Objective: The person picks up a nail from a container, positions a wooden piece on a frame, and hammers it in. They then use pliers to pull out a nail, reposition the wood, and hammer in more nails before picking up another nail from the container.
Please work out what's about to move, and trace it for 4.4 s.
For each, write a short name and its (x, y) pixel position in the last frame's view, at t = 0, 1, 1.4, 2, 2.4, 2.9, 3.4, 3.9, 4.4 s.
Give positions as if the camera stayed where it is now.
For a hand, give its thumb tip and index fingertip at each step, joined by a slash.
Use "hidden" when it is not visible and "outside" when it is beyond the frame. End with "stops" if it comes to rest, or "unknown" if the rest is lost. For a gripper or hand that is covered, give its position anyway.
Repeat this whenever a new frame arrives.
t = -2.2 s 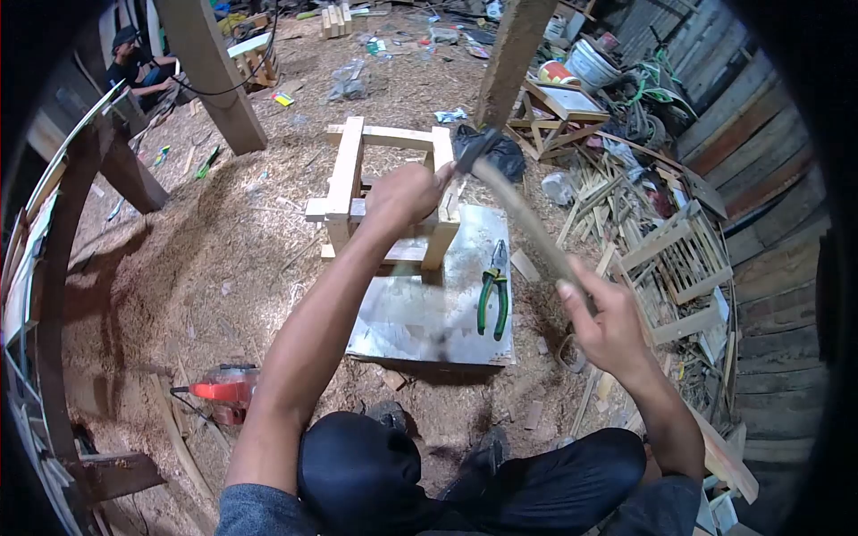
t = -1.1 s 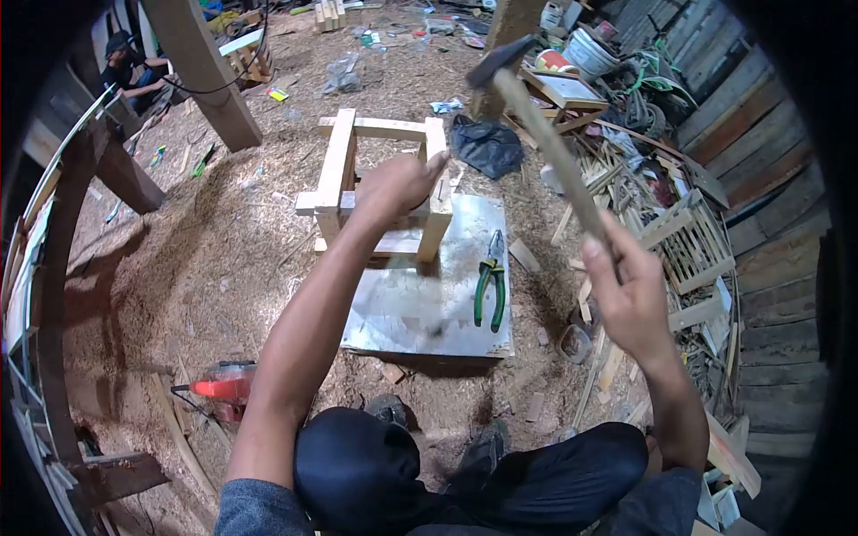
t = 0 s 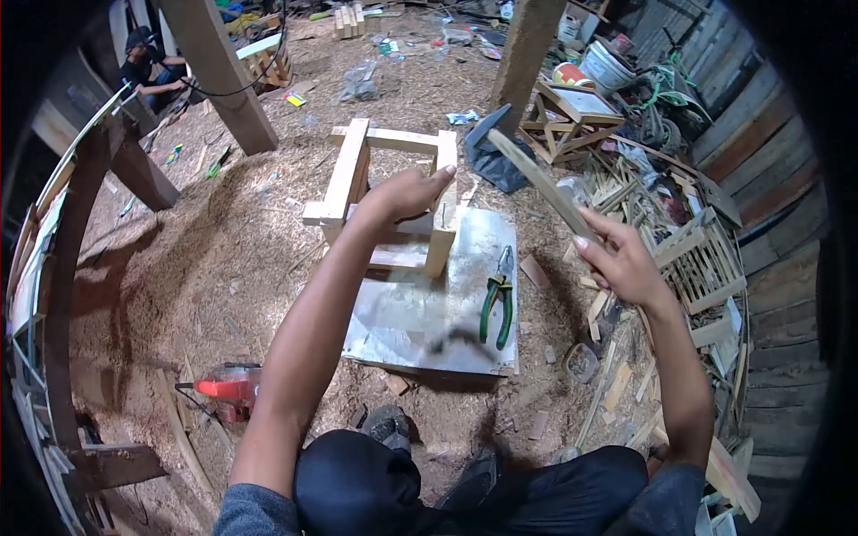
wooden-handled hammer: (530, 170) (518, 209) (512, 196) (541, 264) (556, 285) (533, 314) (563, 255) (585, 247) (554, 250)
small wooden stool frame: (386, 194) (390, 196) (392, 191) (401, 205) (443, 229) (463, 235) (429, 246) (435, 272) (419, 359)
small metal nail: hidden hidden hidden hidden hidden (386, 287) (447, 333) (485, 351) hidden
left hand: (458, 171)/(420, 204) (465, 171)/(425, 201) (467, 182)/(437, 201) (478, 172)/(436, 222) (429, 178)/(431, 234) (385, 204)/(419, 283) (394, 261)/(452, 296) (414, 303)/(474, 315) (464, 314)/(487, 330)
right hand: (579, 243)/(568, 211) (569, 293)/(566, 257) (543, 278)/(541, 257) (551, 350)/(551, 326) (555, 377)/(556, 349) (541, 418)/(537, 388) (511, 367)/(533, 328) (534, 340)/(545, 295) (528, 305)/(527, 287)

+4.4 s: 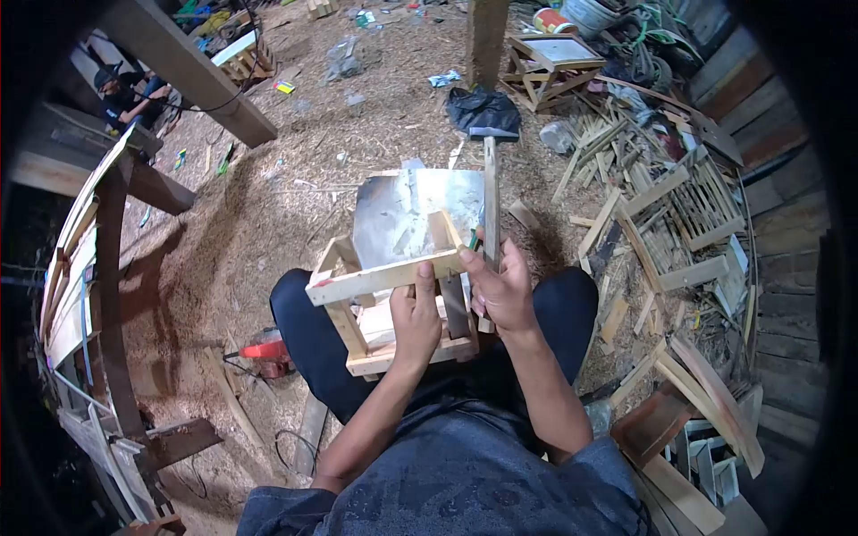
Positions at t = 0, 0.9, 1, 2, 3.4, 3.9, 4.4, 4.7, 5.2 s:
wooden-handled hammer: (491, 208) (482, 241) (485, 239) (504, 192) (512, 203) (506, 271) (503, 293) (516, 290) (478, 303)
small wooden stool frame: (395, 297) (406, 322) (407, 319) (407, 306) (409, 294) (407, 310) stops
left hand: (422, 263)/(448, 273) (434, 258)/(454, 283) (436, 252)/(457, 272) (435, 256)/(451, 266) (428, 252)/(446, 256) (432, 245)/(452, 251) (436, 245)/(457, 255) (435, 243)/(457, 251) (432, 245)/(451, 257)
right hand: (466, 252)/(477, 237) (467, 257)/(475, 266) (470, 255)/(477, 266) (477, 263)/(486, 250) (474, 262)/(486, 249) (526, 328)/(529, 299) (533, 360)/(538, 326) (538, 356)/(542, 322) (515, 371)/(515, 333)

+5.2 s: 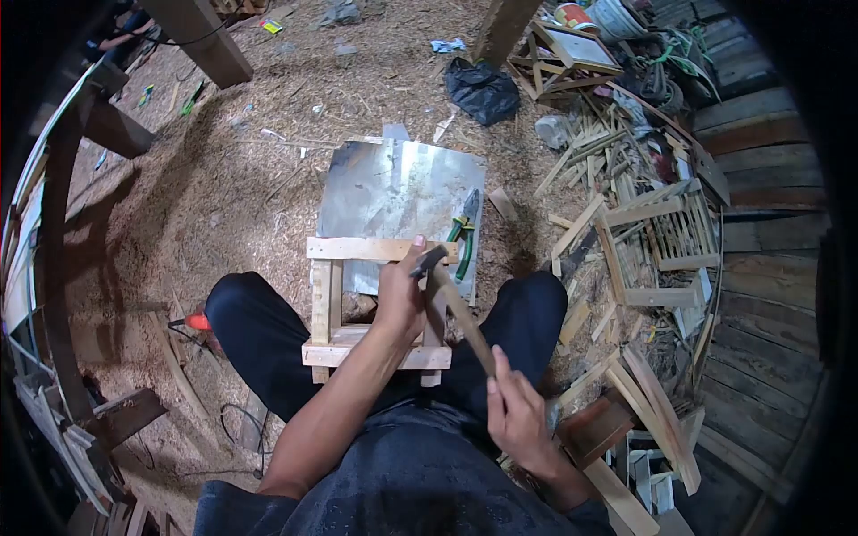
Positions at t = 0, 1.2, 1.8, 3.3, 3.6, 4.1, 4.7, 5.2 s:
wooden-handled hammer: (460, 311) (477, 213) (477, 214) (490, 273) (495, 302) (485, 298) (486, 227) (475, 217)
left hand: (416, 237)/(434, 252) (431, 234)/(416, 233) (440, 241)/(438, 239) (438, 239)/(440, 234) (438, 241)/(440, 239) (438, 237)/(440, 237) (435, 234)/(437, 232) (436, 243)/(447, 229)
right hand: (490, 387)/(496, 350) (454, 245)/(457, 256) (455, 244)/(457, 254) (504, 342)/(514, 307) (506, 388)/(520, 348) (507, 378)/(515, 339) (441, 295)/(477, 275) (431, 291)/(467, 265)

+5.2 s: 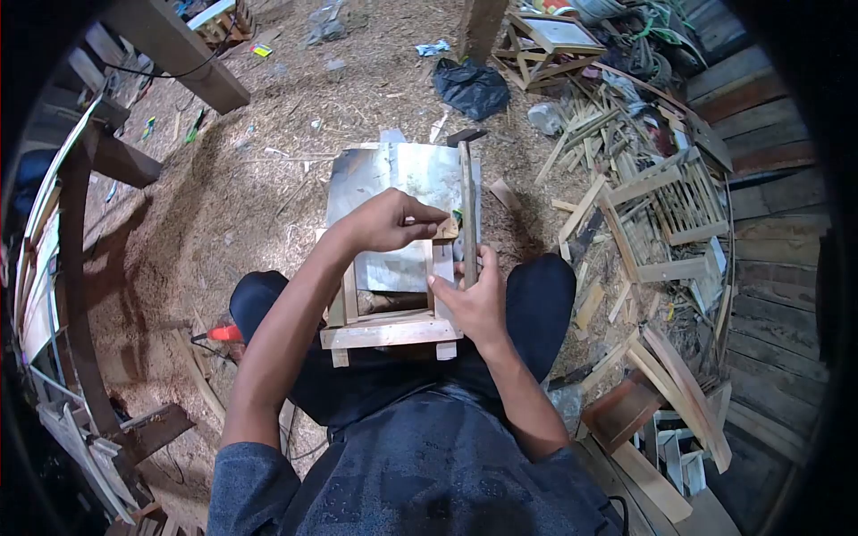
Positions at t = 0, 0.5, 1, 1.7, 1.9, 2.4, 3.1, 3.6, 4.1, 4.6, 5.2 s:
wooden-handled hammer: (468, 204) (472, 207) (469, 208) (494, 224) (488, 274) (490, 228) (476, 216) (492, 274) (498, 283) (487, 275) (485, 282)
left hand: (433, 233)/(444, 219) (434, 245)/(445, 222) (445, 221)/(440, 228) (444, 222)/(436, 234) (443, 221)/(437, 236) (445, 224)/(439, 234) (443, 225)/(445, 227) (443, 226)/(444, 230) (443, 223)/(446, 225) (428, 240)/(442, 222) (426, 246)/(436, 229)
right hand: (433, 279)/(466, 251) (434, 280)/(466, 253) (434, 278)/(466, 252) (496, 295)/(506, 272) (509, 337)/(517, 311) (455, 301)/(485, 280) (466, 283)/(490, 261) (515, 348)/(521, 308) (522, 359)/(526, 322) (502, 347)/(510, 307) (506, 356)/(511, 317)

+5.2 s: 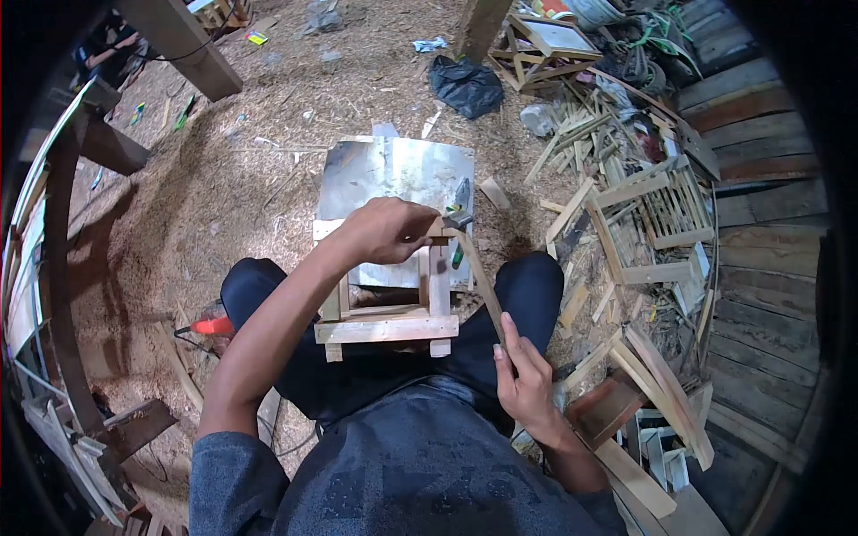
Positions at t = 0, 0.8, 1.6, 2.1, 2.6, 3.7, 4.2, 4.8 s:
wooden-handled hammer: (481, 279) (481, 276) (496, 264) (490, 270) (507, 270) (497, 239) (476, 198) (459, 190)
small wooden stool frame: (387, 288) (387, 287) (388, 285) (389, 285) (390, 284) (393, 283) (390, 279) (375, 248)
left hand: (422, 241)/(432, 225) (423, 241)/(435, 216) (429, 236)/(440, 177) (435, 231)/(438, 219) (437, 229)/(440, 199) (423, 241)/(444, 211) (430, 235)/(444, 206) (432, 217)/(416, 190)
right hand: (500, 352)/(507, 314) (499, 353)/(508, 314) (507, 342)/(520, 305) (502, 353)/(510, 312) (512, 349)/(523, 311) (463, 310)/(488, 294) (433, 270)/(469, 249) (458, 233)/(464, 221)

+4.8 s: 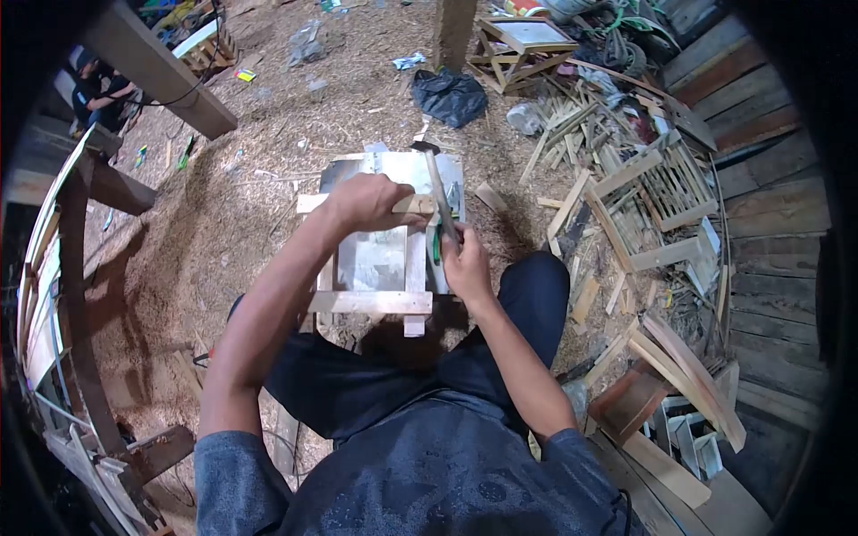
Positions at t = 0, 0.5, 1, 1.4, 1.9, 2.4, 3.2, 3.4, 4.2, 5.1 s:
wooden-handled hammer: (438, 194) (421, 203) (421, 220) stops
small wooden stool frame: (369, 261) (340, 231) (334, 230) (332, 227) (331, 229) (330, 230) (331, 228) (331, 229) (335, 232) (340, 232)
green and yellow pliers: (437, 239) (437, 239) (450, 220) (438, 186) (423, 208) (419, 201) (413, 206) (417, 205) (403, 215) (484, 205)
left hand: (418, 224)/(402, 202) (399, 210)/(396, 175) (396, 200)/(391, 173) (397, 199)/(391, 175) (397, 199)/(388, 174) (390, 203)/(378, 175) (396, 208)/(368, 176) (398, 207)/(370, 176) (381, 161)/(363, 184) (388, 159)/(370, 177)
right hand: (448, 238)/(454, 226) (427, 237)/(430, 224) (460, 224)/(468, 218) (462, 189)/(448, 191) (440, 215)/(445, 229) (447, 215)/(451, 212) (432, 221)/(451, 206) (433, 221)/(451, 205) (436, 246)/(445, 235) (515, 213)/(488, 173)

